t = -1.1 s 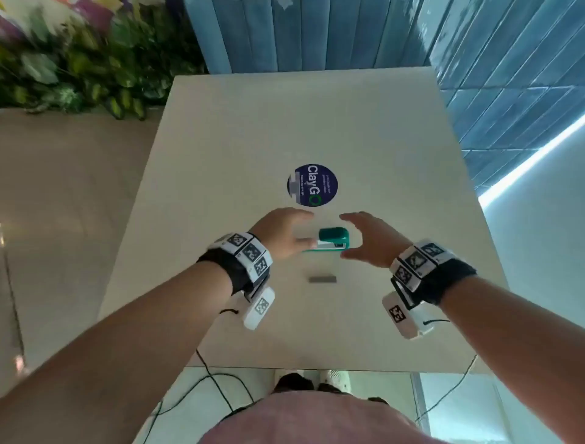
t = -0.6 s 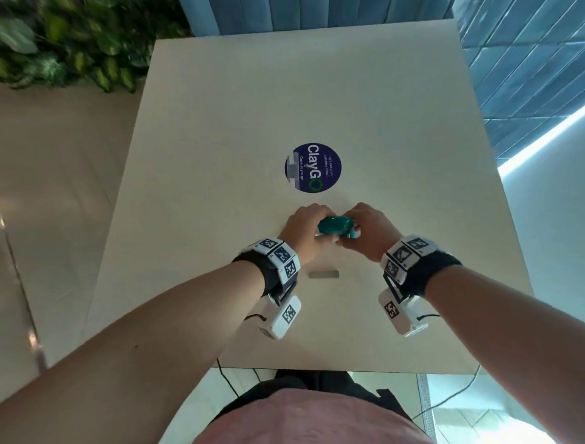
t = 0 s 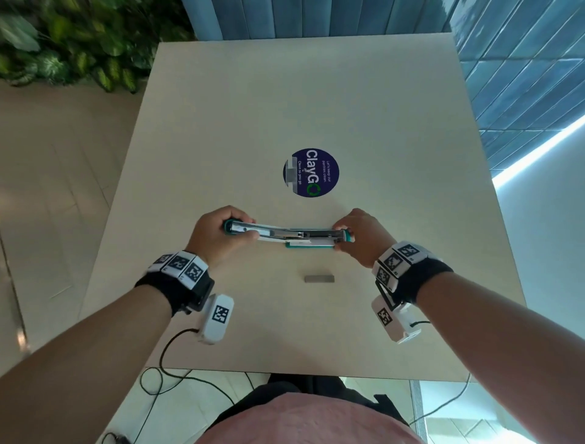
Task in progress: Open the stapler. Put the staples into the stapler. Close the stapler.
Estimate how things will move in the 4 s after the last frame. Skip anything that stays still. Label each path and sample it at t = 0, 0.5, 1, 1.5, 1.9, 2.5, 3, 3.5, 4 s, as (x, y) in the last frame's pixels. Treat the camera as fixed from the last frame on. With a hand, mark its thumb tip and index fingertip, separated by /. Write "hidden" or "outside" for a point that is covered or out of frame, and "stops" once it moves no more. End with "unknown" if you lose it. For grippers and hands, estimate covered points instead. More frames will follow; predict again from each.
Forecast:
teal and white stapler: (306, 236) (305, 236) (304, 236) (302, 235) (302, 236) (302, 237) (299, 237) (325, 230) (323, 234)
grey strip of staples: (319, 278) (319, 278) (318, 279) (329, 233) (325, 232) (323, 234) (320, 235) hidden hidden
left hand: (255, 236)/(250, 226) (274, 237)/(276, 218) (306, 241)/(305, 228) (305, 242)/(304, 228) (304, 241)/(304, 228) (303, 242)/(303, 227) (239, 242)/(239, 226) (334, 240)/(337, 217) (314, 248)/(309, 225)
right hand: (335, 245)/(332, 231) (337, 247)/(332, 232) (311, 289)/(306, 269) (324, 237)/(320, 232) (322, 235)/(318, 232) (324, 252)/(325, 220) (331, 245)/(327, 228) (332, 245)/(332, 234) (337, 245)/(334, 225)

